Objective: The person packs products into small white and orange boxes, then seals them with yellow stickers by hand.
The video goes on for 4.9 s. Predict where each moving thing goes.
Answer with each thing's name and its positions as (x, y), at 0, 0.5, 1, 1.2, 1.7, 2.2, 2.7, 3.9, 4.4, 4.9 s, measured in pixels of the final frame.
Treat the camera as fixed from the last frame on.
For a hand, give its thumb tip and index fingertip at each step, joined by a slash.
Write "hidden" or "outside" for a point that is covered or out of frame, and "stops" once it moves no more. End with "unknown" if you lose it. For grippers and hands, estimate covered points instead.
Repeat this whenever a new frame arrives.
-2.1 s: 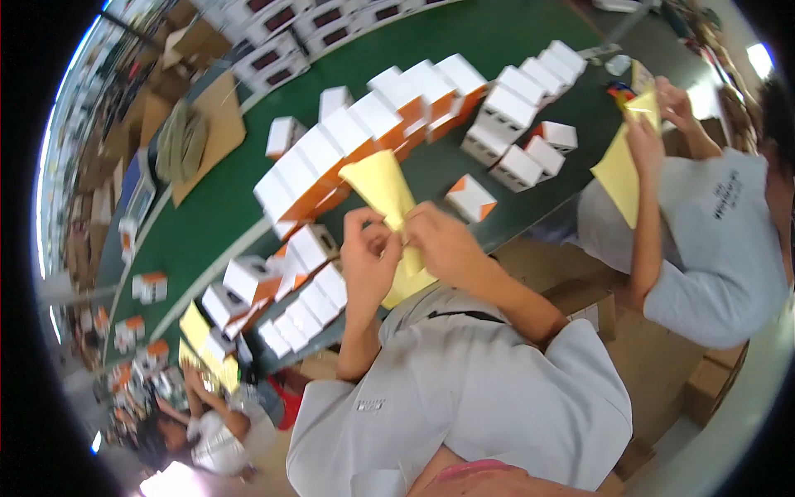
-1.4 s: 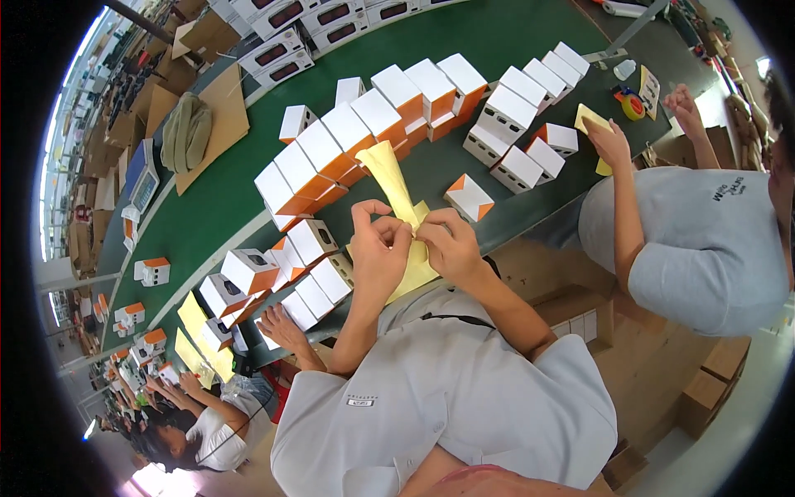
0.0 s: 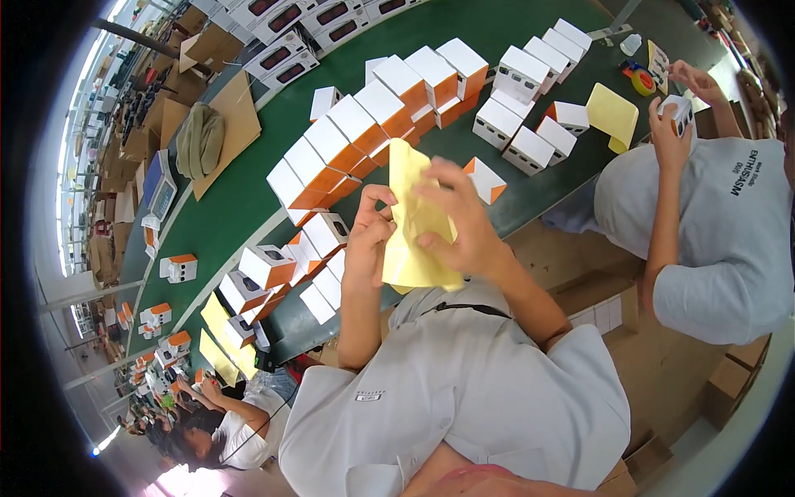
yellow sticker sheet: (416, 221) (458, 235) (467, 235) (469, 233) (466, 244) (428, 225) (425, 217) (439, 211) (357, 196) (427, 192)
left hand: (393, 226)/(384, 196) (402, 227)/(395, 202) (414, 247)/(421, 228) (417, 244)/(415, 218) (419, 246)/(420, 230) (418, 244)/(416, 228) (419, 240)/(420, 223) (417, 218)/(424, 218) (309, 226)/(308, 222) (476, 199)/(461, 193)
right hand: (418, 235)/(421, 186) (449, 195)/(436, 174) (461, 200)/(447, 167) (467, 191)/(456, 156) (466, 192)/(449, 168) (448, 236)/(445, 229) (434, 236)/(426, 226) (444, 226)/(447, 223) (503, 183)/(506, 183) (488, 183)/(488, 181)

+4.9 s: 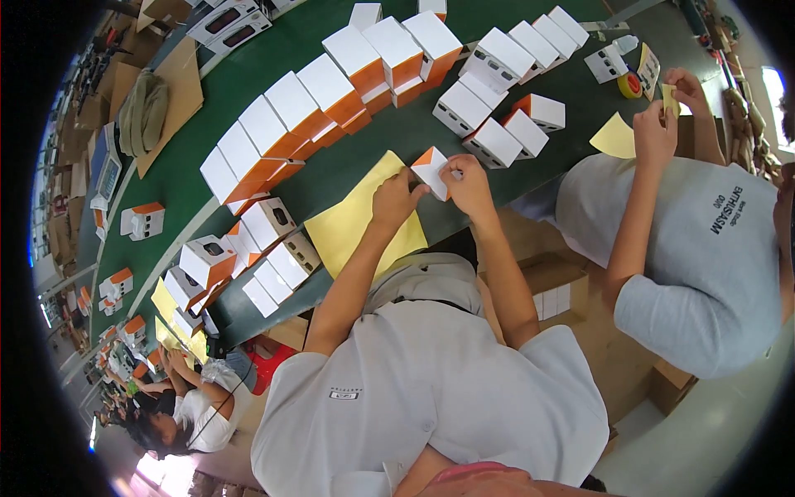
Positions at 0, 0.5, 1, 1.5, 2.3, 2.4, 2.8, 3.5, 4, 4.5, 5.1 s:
small white and orange box: (432, 171) (433, 173) (434, 175) (434, 174) (434, 175) (433, 174) (433, 174) (433, 174) (439, 173) (440, 172) (431, 193)
left hand: (427, 189)/(412, 180) (424, 196)/(434, 160) (426, 196)/(434, 160) (426, 196)/(435, 161) (427, 196)/(434, 160) (427, 196)/(434, 159) (427, 196)/(433, 160) (427, 196)/(433, 159) (430, 193)/(435, 159) (431, 184)/(435, 149) (418, 211)/(403, 162)
right hand: (442, 174)/(443, 172) (441, 175)/(444, 175) (445, 174)/(447, 174) (446, 170)/(448, 172) (450, 169)/(452, 170) (449, 171)/(451, 171) (446, 172)/(446, 169) (445, 172)/(445, 170) (449, 168)/(459, 158) (451, 160)/(462, 148) (459, 185)/(430, 180)

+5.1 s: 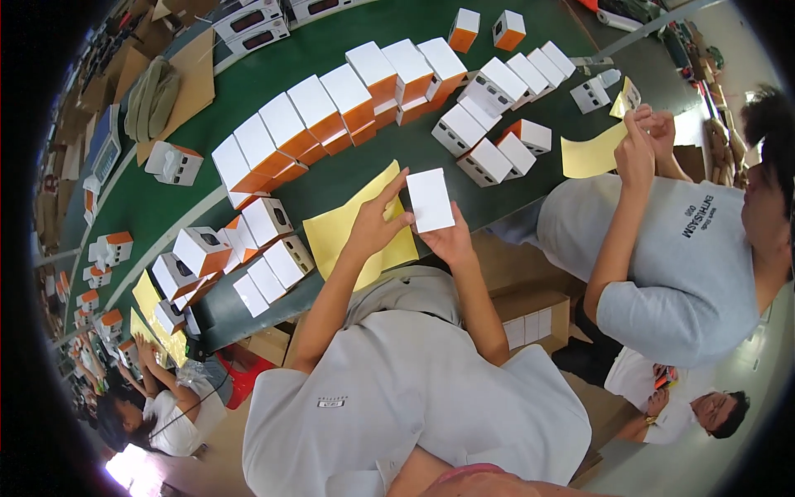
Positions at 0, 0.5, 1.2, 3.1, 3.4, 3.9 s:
yellow sticker sheet: (379, 217) (379, 217) (361, 236) (429, 218) (432, 197) (418, 167)
small white and orange box: (430, 201) (421, 206) (387, 178) hidden hidden hidden
left hand: (417, 217)/(405, 172) (410, 213)/(406, 175) (413, 257)/(405, 232) (404, 214)/(419, 183) (388, 216)/(396, 193) (414, 198)/(409, 167)
right hand: (453, 200)/(426, 195) (439, 204)/(423, 203) (387, 185)/(394, 143) (464, 209)/(464, 189) (476, 178)/(478, 164) (424, 193)/(433, 164)

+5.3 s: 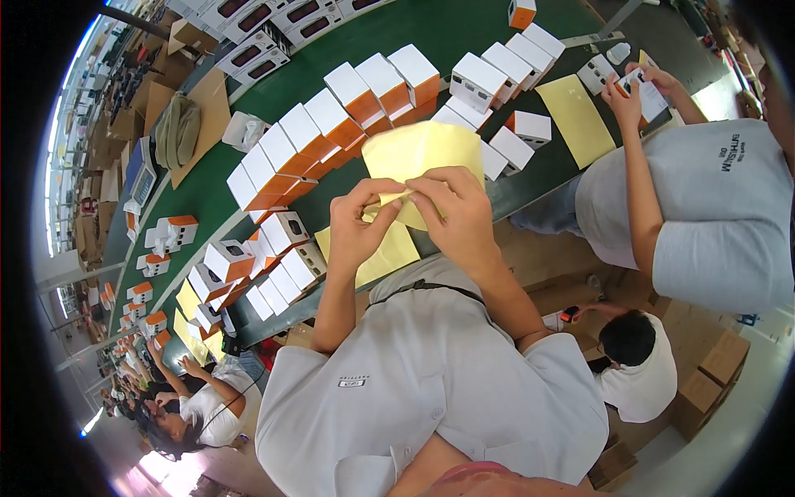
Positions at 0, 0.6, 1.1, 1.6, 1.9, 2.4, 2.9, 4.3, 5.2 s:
yellow sticker sheet: (422, 171) (399, 191) (404, 199) (412, 169) (406, 180) (388, 175) (315, 203) (359, 193) (362, 227)
left hand: (395, 205)/(396, 192) (398, 196)/(390, 192) (377, 178)/(378, 180) (392, 186)/(393, 180) (395, 192)/(393, 188) (412, 190)/(401, 187) (356, 196)/(351, 199) (360, 208)/(352, 203) (361, 183)/(357, 188)
right hand: (417, 197)/(416, 185) (414, 200)/(415, 193) (427, 201)/(430, 191) (417, 201)/(418, 183) (415, 203)/(415, 187) (421, 189)/(420, 185) (373, 191)/(369, 187) (375, 203)/(368, 190) (385, 184)/(379, 181)

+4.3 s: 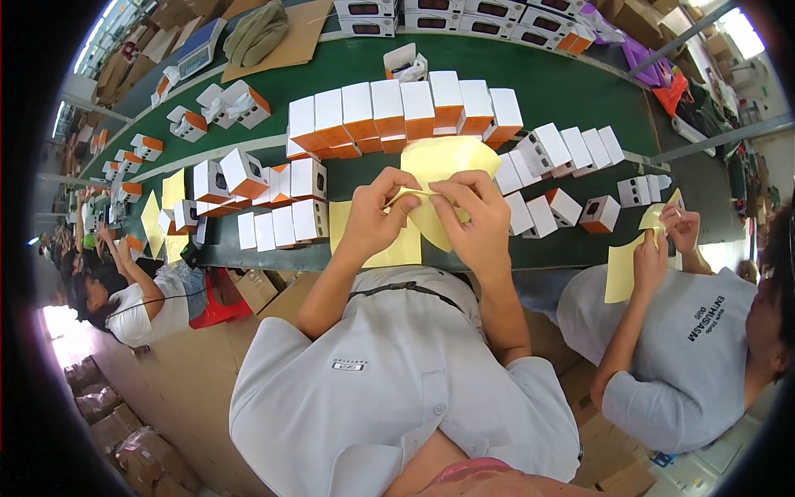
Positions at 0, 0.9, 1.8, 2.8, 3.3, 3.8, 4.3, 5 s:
yellow sticker sheet: (443, 184) (414, 215) (509, 264) stops
small white and orange box: (515, 214) (515, 214) (510, 210) (488, 229) stops
left hand: (417, 197)/(411, 190) (426, 177)/(417, 180) (482, 219)/(502, 188) (482, 244)/(468, 223) stops
right hand: (438, 200)/(441, 186) (446, 190)/(445, 184) (501, 228)/(519, 196) (482, 239)/(480, 243) (488, 240)/(486, 246) (487, 240)/(489, 242) (482, 244)/(499, 240) (480, 240)/(499, 225)

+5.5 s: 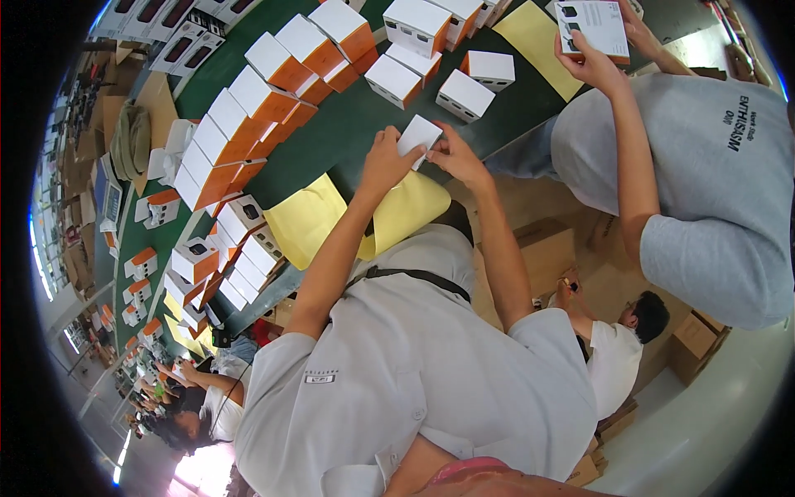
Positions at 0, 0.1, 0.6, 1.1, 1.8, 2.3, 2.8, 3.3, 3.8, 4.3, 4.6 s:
yellow sticker sheet: (407, 210) (407, 210) (407, 210) (407, 210) (407, 210) (407, 210) (349, 201) (359, 191) (333, 162) (353, 188) (364, 189)
small white and orange box: (419, 140) (419, 140) (416, 143) (414, 145) (412, 137) (380, 159) (370, 163) (356, 170) (332, 182) hidden hidden
left hand: (422, 152)/(398, 141) (423, 149)/(398, 139) (420, 150)/(396, 141) (418, 151)/(396, 140) (421, 159)/(391, 139) (359, 150)/(375, 150) (298, 176)/(316, 172) (278, 206)/(283, 180) (291, 181)/(290, 157) (309, 190)/(306, 161) (311, 184)/(307, 177)
right hand: (427, 156)/(430, 125) (428, 156)/(431, 124) (429, 162)/(426, 129) (434, 155)/(430, 125) (430, 147)/(427, 121) (386, 183)/(376, 144) (350, 146)/(353, 118) (342, 171)/(347, 172) (334, 176)/(329, 153) (321, 183)/(312, 161) (322, 182)/(319, 168)

